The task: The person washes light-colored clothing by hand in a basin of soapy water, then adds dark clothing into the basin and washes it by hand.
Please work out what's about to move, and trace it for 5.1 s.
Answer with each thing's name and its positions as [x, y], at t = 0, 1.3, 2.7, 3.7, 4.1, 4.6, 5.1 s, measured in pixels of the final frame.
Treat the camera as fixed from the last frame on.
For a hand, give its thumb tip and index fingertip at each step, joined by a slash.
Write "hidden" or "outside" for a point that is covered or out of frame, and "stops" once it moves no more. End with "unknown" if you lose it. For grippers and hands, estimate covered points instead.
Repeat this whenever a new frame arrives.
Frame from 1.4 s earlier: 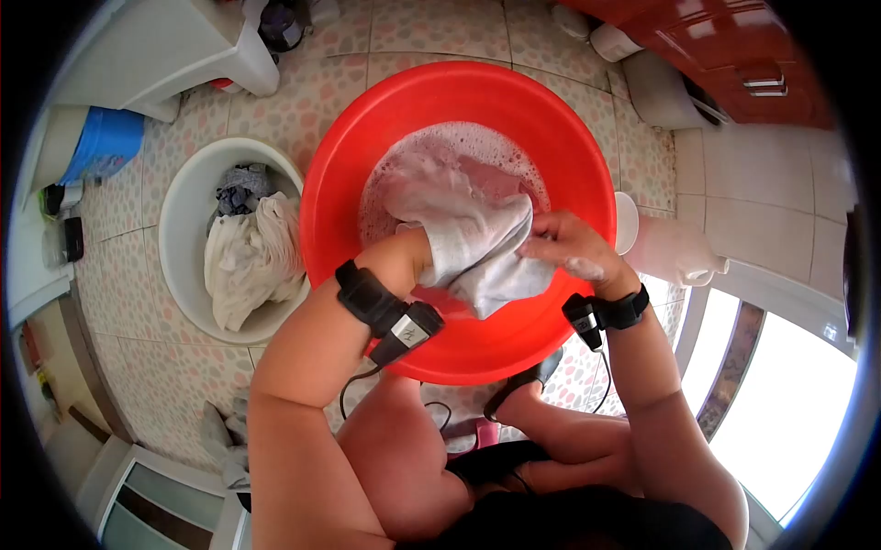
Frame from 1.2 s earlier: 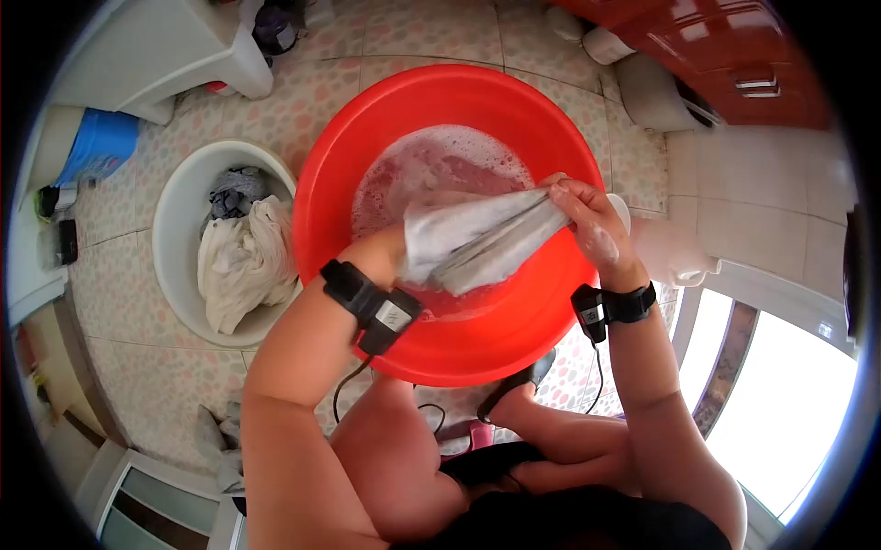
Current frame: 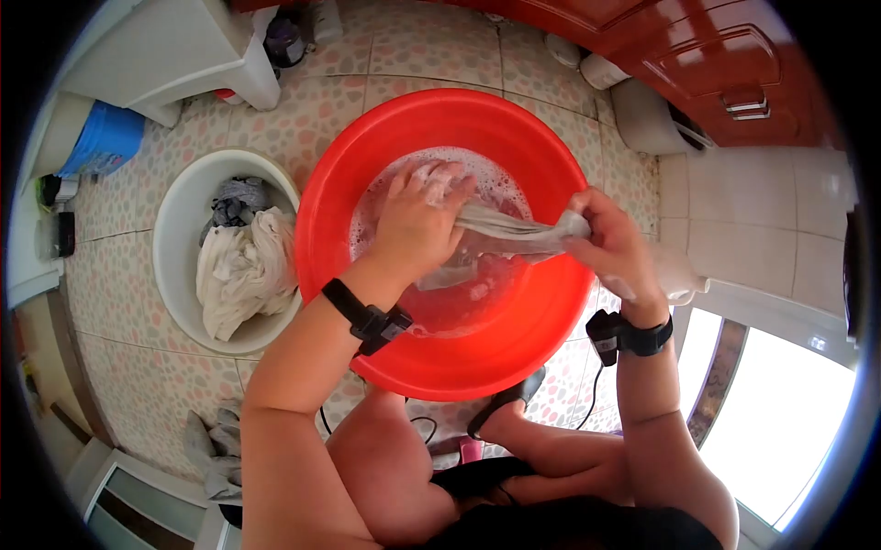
light gray garment: [496, 234] [464, 228] [464, 245] [467, 243] [475, 252] stops
left hand: [457, 219]/[473, 181] [491, 203]/[502, 238] [458, 203]/[471, 213] [462, 200]/[481, 226] [463, 206]/[479, 223] [464, 207]/[485, 228] [475, 214]/[490, 230]
right hand: [572, 235]/[570, 213] [495, 196]/[501, 179] [483, 204]/[495, 183] [474, 214]/[477, 191] [471, 228]/[475, 216] [475, 224]/[482, 199] [479, 220]/[487, 198]

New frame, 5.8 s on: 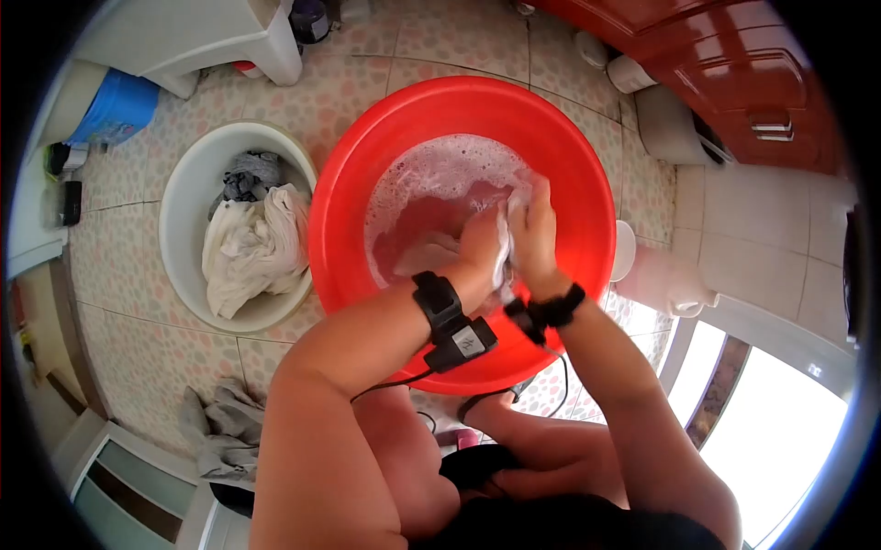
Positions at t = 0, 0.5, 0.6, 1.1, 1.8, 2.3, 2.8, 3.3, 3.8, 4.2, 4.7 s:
light gray garment: [508, 238] [511, 236] [505, 230] [480, 223] [507, 237] [516, 237] [516, 232] [480, 227] [478, 227] [479, 234] [475, 236]
left hand: [488, 185]/[507, 213] [499, 195]/[525, 209] [486, 196]/[513, 202] [470, 181]/[489, 174] [483, 190]/[486, 190] [473, 247]/[466, 222] [464, 233]/[456, 201] [466, 178]/[483, 187] [473, 178]/[486, 195] [491, 188]/[488, 194] [470, 191]/[494, 213]
right hand: [505, 209]/[511, 188] [584, 179]/[579, 159] [574, 191]/[568, 175] [526, 220]/[492, 224] [579, 210]/[544, 208] [596, 211]/[565, 206] [638, 192]/[603, 186] [478, 211]/[487, 196] [486, 194]/[485, 204] [485, 208]/[485, 209] [477, 213]/[480, 215]

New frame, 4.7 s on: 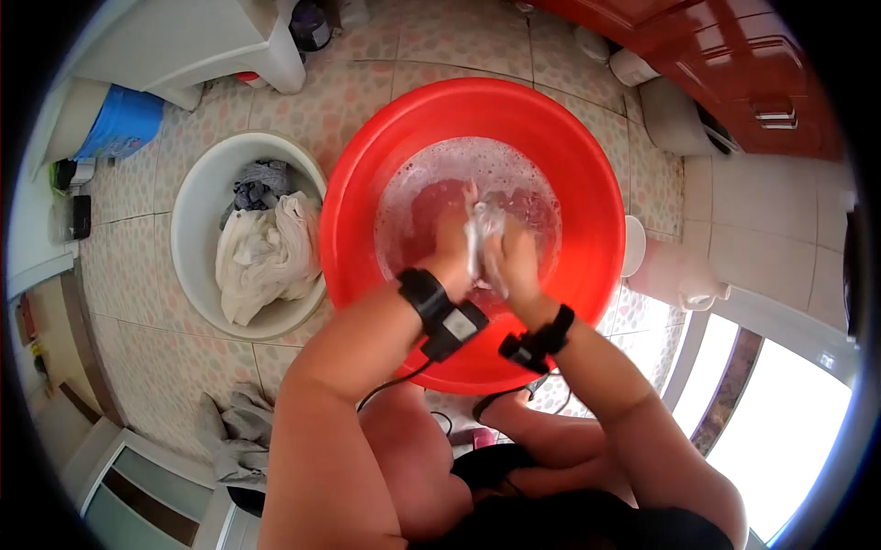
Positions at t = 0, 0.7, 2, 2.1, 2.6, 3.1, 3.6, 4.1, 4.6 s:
light gray garment: [485, 236] [497, 225] [588, 238] [598, 251] [610, 264] [588, 239] [567, 232] [579, 224] [545, 240]
left hand: [479, 192]/[503, 213] [486, 177]/[506, 193] [501, 236]/[499, 232] [500, 242]/[494, 233] [529, 224]/[542, 220] [510, 241]/[492, 198] [455, 192]/[458, 176] [504, 212]/[473, 135] [497, 186]/[478, 136]
right hand: [486, 214]/[489, 215] [495, 187]/[497, 200] [747, 237]/[705, 204] [751, 259]/[712, 227] [775, 298]/[746, 253] [719, 260]/[715, 227] [722, 255]/[725, 222] [751, 259]/[737, 214] [605, 274]/[619, 217]

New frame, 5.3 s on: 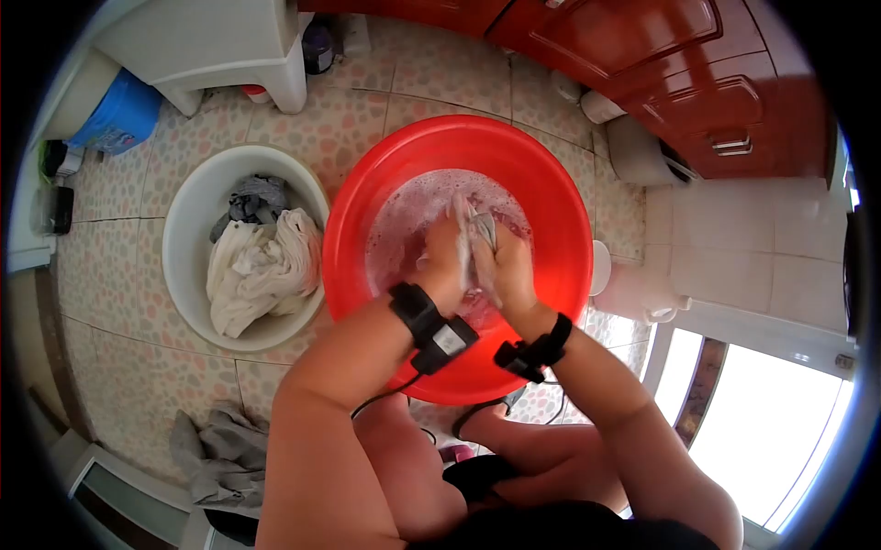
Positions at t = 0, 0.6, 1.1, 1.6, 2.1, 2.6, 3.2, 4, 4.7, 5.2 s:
light gray garment: [478, 236] [477, 258] [463, 252] [481, 248] [494, 248] [487, 254] [485, 249] [479, 256] [519, 238] [596, 245]
left hand: [469, 205]/[484, 215] [459, 218]/[480, 239] [450, 204]/[465, 223] [457, 207]/[471, 220] [485, 221]/[497, 235] [469, 227]/[478, 230] [481, 221]/[495, 233] [473, 230]/[492, 242] [412, 166]/[415, 180] [471, 127]/[462, 123]
right hand: [479, 221]/[478, 230] [477, 230]/[480, 236] [463, 261]/[464, 265] [480, 230]/[485, 236] [501, 219]/[497, 223] [499, 215]/[501, 217] [496, 223]/[505, 209] [490, 244]/[496, 230] [665, 250]/[639, 239] [725, 277]/[701, 250]

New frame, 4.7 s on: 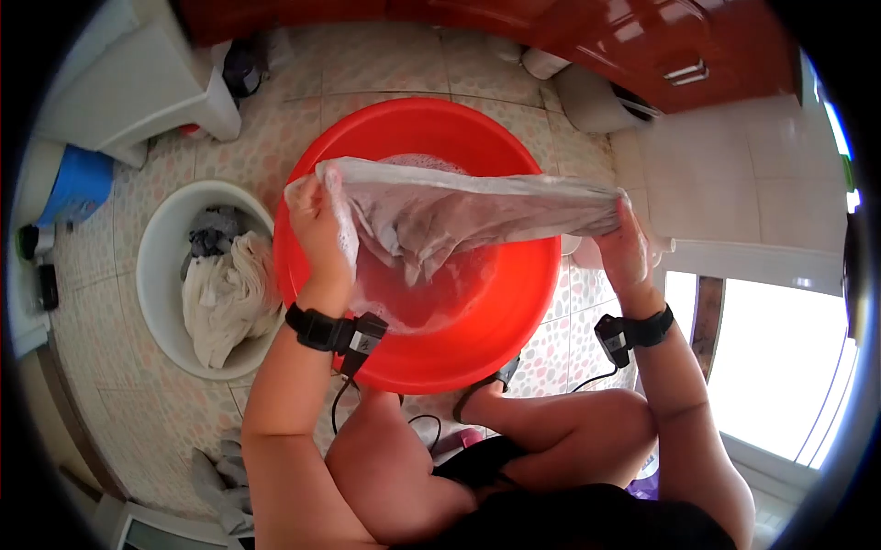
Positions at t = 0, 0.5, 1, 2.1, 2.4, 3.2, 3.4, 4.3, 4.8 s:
light gray garment: [454, 213] [530, 203] [482, 252] [460, 253] [455, 255] [403, 245] [407, 246] [443, 256] [448, 257]
left hand: [330, 167]/[339, 179] [357, 114]/[360, 112] [381, 272]/[351, 212] [373, 277]/[331, 220] [363, 276]/[332, 208] [295, 254]/[285, 176] [305, 257]/[293, 178] [432, 275]/[430, 254] [413, 239]/[425, 239]
right hand: [625, 193]/[595, 187] [698, 210]/[665, 186] [599, 266]/[597, 215] [577, 273]/[588, 217] [573, 275]/[585, 217] [535, 293]/[547, 236] [536, 291]/[547, 234] [505, 239]/[492, 240] [509, 245]/[492, 237]

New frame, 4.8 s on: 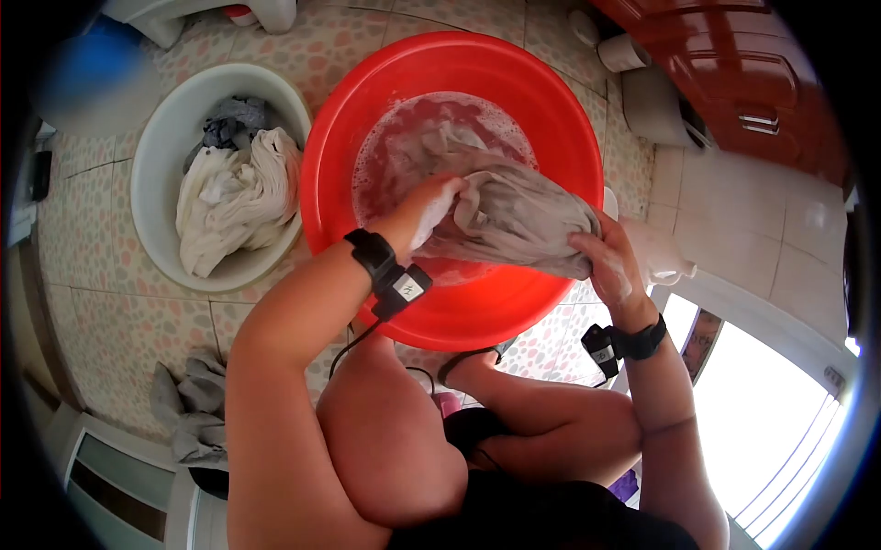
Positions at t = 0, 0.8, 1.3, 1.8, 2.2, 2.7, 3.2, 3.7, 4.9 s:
light gray garment: [502, 209] [491, 198] [510, 197] [486, 180] [461, 192] [474, 210] [477, 207] [476, 207] [496, 185]
left hand: [464, 180]/[474, 184] [517, 204]/[519, 187] [512, 211]/[514, 185] [470, 133]/[497, 147] [460, 147]/[480, 167] [475, 146]/[486, 164] [447, 156]/[466, 167] [462, 159]/[475, 171] [464, 194]/[458, 185]
right hand: [579, 217]/[559, 203] [527, 271]/[513, 218] [518, 229]/[513, 175] [503, 209]/[507, 187] [458, 177]/[463, 190] [471, 175]/[472, 186] [469, 167]/[474, 181] [470, 161]/[473, 174] [542, 177]/[542, 151]

